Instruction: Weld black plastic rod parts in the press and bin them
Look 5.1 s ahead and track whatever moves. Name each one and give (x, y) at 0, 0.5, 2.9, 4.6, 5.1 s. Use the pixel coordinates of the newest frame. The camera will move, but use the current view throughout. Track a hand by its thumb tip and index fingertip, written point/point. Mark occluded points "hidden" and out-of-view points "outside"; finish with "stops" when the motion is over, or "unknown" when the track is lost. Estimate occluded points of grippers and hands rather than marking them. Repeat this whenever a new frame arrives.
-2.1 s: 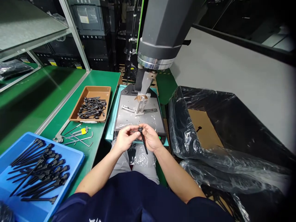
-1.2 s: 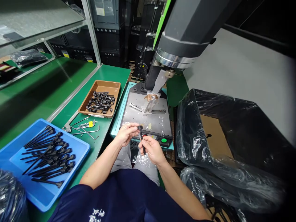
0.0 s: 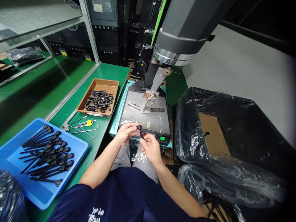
left hand: (137, 127)/(138, 125) (139, 130)/(139, 126) (147, 143)/(145, 142) outside outside
right hand: (140, 138)/(144, 139) (139, 138)/(144, 141) (259, 218)/outside unknown

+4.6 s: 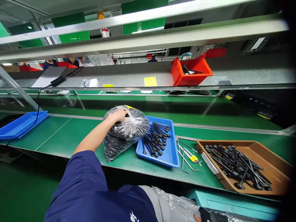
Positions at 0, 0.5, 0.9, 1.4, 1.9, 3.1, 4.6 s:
left hand: (126, 118)/(130, 114) (124, 117)/(125, 118) (136, 122)/(138, 119) outside outside outside outside

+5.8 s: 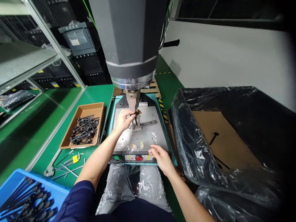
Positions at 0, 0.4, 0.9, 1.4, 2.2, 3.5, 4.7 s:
clear plastic film sheet: (135, 176) (135, 176) (135, 176) (135, 176) (137, 160) (137, 126) (139, 126)
left hand: (134, 115)/(135, 114) (134, 114)/(135, 114) (135, 114)/(134, 114) (134, 114)/(134, 115) (122, 111)/(121, 109) (120, 100)/(116, 99) (135, 120)/(132, 112)
right hand: (152, 148)/(150, 146) (154, 154)/(152, 151) (157, 155)/(155, 153) (156, 157)/(154, 155) (157, 140)/(157, 138) (150, 99)/(153, 99) unknown

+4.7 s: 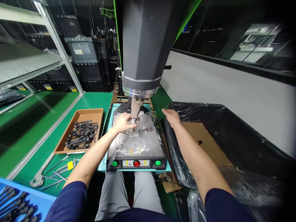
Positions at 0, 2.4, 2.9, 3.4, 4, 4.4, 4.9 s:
clear plastic film sheet: (136, 133) (135, 133) (135, 133) (135, 133) (135, 143) (133, 176) (134, 186)
left hand: (136, 125)/(133, 118) (112, 168)/(107, 163) (112, 169)/(107, 163) (106, 161)/(101, 156) (103, 167)/(102, 166) (96, 211)/(92, 204) (100, 221)/(97, 201)

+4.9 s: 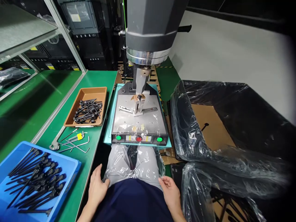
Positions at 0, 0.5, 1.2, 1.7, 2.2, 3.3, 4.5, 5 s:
black plastic rod with round head: hidden (139, 102) (142, 110) (146, 136) (144, 139) (135, 142) (138, 140) (151, 134)
left hand: (108, 177)/(104, 164) (137, 102)/(135, 98) (143, 106)/(141, 104) (150, 130)/(147, 124) (147, 132)/(145, 125) (135, 131)/(135, 128) (135, 129)/(136, 127) (138, 101)/(138, 99)
right hand: (159, 178)/(161, 178) (169, 170)/(170, 169) (161, 145)/(161, 140) (146, 136)/(143, 140) unknown

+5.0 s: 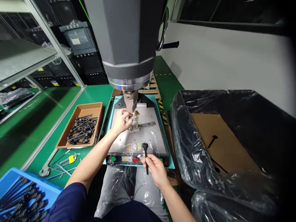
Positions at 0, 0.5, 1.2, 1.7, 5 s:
black plastic rod with round head: (146, 158) (147, 160) (142, 166) (86, 186) hidden
left hand: (131, 119)/(131, 116) (133, 120)/(132, 118) (129, 126)/(127, 122) outside unknown
right hand: (146, 157)/(142, 156) (147, 160)/(145, 158) (140, 170)/(141, 166) (82, 187)/(85, 183) unknown

